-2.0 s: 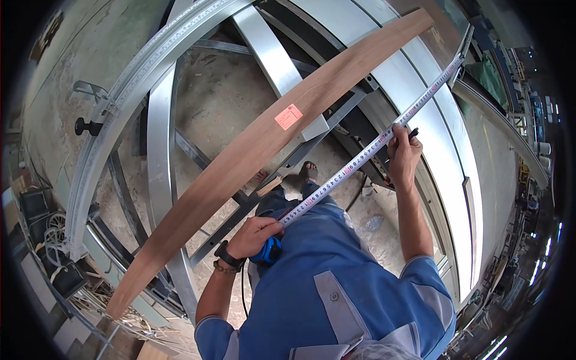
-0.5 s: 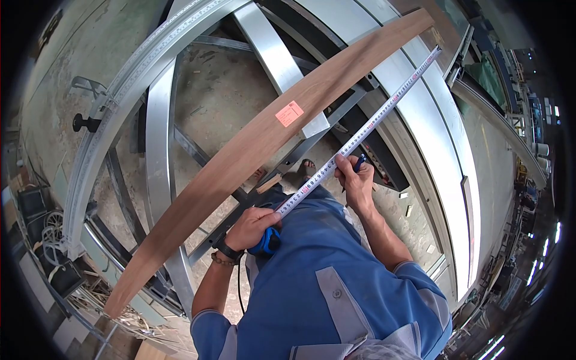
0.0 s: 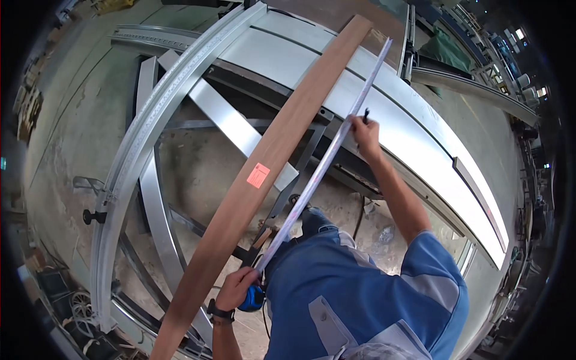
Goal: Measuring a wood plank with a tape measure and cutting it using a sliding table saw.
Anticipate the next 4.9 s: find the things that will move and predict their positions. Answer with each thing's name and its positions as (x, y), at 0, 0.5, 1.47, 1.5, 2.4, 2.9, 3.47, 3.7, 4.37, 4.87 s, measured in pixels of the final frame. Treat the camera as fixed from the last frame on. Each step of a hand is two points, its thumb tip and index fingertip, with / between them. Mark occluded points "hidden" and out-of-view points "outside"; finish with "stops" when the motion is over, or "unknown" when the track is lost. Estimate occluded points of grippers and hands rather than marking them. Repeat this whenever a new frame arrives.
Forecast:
blue tape measure: (252, 297) (255, 269) (253, 263) (252, 264) stops
dark blue pen: (365, 116) (345, 75) (354, 90) (352, 90) (317, 181) (316, 187) (315, 192) (316, 194) (315, 197) (306, 233)
left hand: (256, 274)/(259, 276) (245, 248)/(247, 254) (246, 238)/(246, 248) (244, 240)/(244, 250) (237, 242)/(224, 246) stops
right hand: (349, 117)/(349, 129) (339, 77)/(338, 86) (343, 84)/(342, 95) (342, 89)/(341, 100) (312, 187)/(314, 185) (313, 194)/(312, 190) (314, 198)/(312, 195) (315, 200)/(313, 197) (315, 202)/(312, 199) (310, 232)/(302, 232)

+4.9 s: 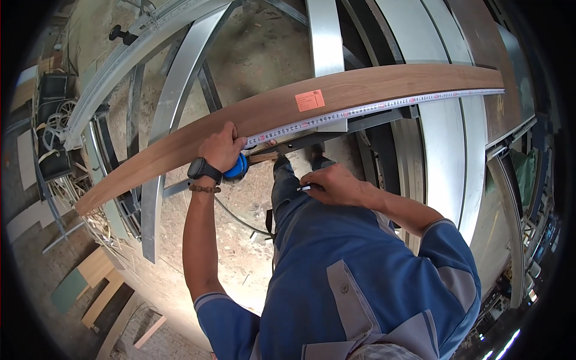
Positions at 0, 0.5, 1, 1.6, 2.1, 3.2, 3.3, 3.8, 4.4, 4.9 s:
blue tape measure: (237, 167) (236, 168) (237, 164) (113, 208) (86, 228) (90, 222) stops
dark blue pen: (309, 187) (300, 197) (227, 121) (160, 147) (137, 158) (96, 210) stops
left hand: (244, 140)/(232, 138) (243, 140)/(231, 139) (244, 137)/(233, 117) (108, 194)/(108, 191) (85, 217)/(81, 213) (89, 212)/(88, 207) stops
right hand: (312, 190)/(305, 183) (292, 203)/(284, 198) (207, 106)/(200, 114) (251, 93)/(260, 85) (135, 158)/(134, 151) (93, 211)/(95, 207) stops

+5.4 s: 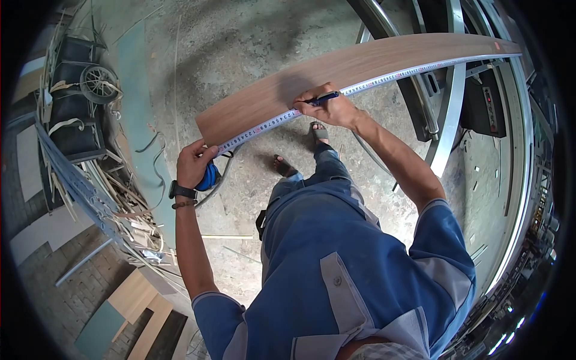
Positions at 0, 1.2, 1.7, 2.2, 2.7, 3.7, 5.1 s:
dark blue pen: (321, 97) (338, 107) (368, 115) (415, 85) (419, 87) (324, 94) (323, 94)
right hand: (299, 109)/(296, 104) (311, 119)/(308, 120) (356, 116)/(346, 116) (399, 73)/(395, 79) (404, 80)/(395, 84) (304, 104)/(300, 102) (303, 105)/(300, 102)

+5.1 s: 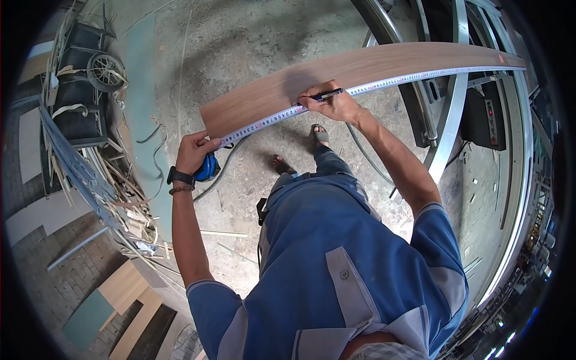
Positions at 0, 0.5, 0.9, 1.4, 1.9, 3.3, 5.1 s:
blue tape measure: (207, 166) (206, 167) (206, 166) (206, 166) (206, 167) (274, 219) (531, 210)
dark blue pen: (325, 94) (324, 94) (323, 93) (323, 94) (341, 89) (470, 123) hidden
left hand: (218, 141)/(215, 144) (217, 141)/(215, 143) (216, 141)/(216, 141) (218, 140)/(215, 143) (217, 141)/(215, 143) (286, 180)/(280, 187) (525, 193)/(523, 189)
right hand: (305, 103)/(302, 100) (305, 103)/(302, 100) (304, 103)/(301, 100) (304, 103)/(301, 100) (314, 98)/(311, 100) (467, 111)/(460, 111) (500, 294)/(505, 291)

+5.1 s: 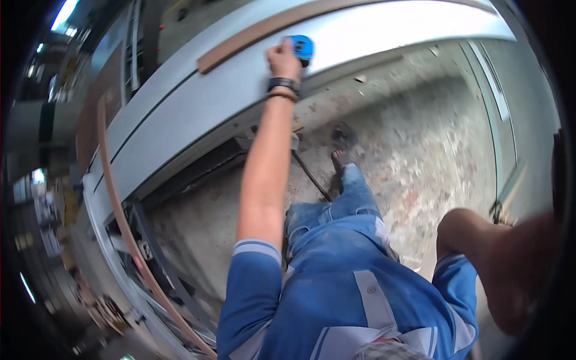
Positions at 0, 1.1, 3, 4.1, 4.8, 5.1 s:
long wood plank with pink sticker: (126, 234) (166, 290) (155, 298) (154, 247) (156, 291) (150, 262)
left hand: (285, 40)/(280, 47) (191, 300)/(187, 289) (168, 311)/(177, 317) (171, 302)/(172, 306) (211, 328)/(215, 326) (212, 345)/(213, 340)

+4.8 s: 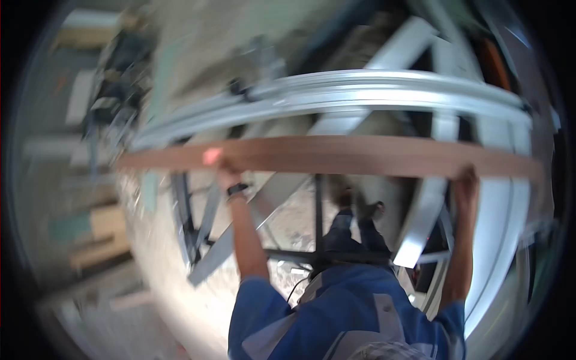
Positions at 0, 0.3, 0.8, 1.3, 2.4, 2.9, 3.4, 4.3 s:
long wood plank with pink sticker: (337, 155) (377, 125) (416, 126) (442, 129) (469, 129) (468, 119) (467, 118) (462, 108)
sliding saw table with metal fence: (504, 202) (504, 202) (504, 202) (510, 236) (512, 219) (510, 209) stops
left hand: (221, 156)/(223, 152) (186, 152)/(193, 143) (344, 152)/(345, 149) (364, 137)/(359, 129) (441, 124)/(428, 121) (443, 115)/(430, 113) (440, 114)/(428, 112) (433, 107)/(418, 105)
right hand: (474, 171)/(467, 160) (453, 134)/(437, 151) (505, 141)/(497, 154) (499, 133)/(490, 141) (500, 134)/(495, 136) (494, 129)/(491, 125) (494, 128)/(491, 126) (494, 123)/(491, 117)

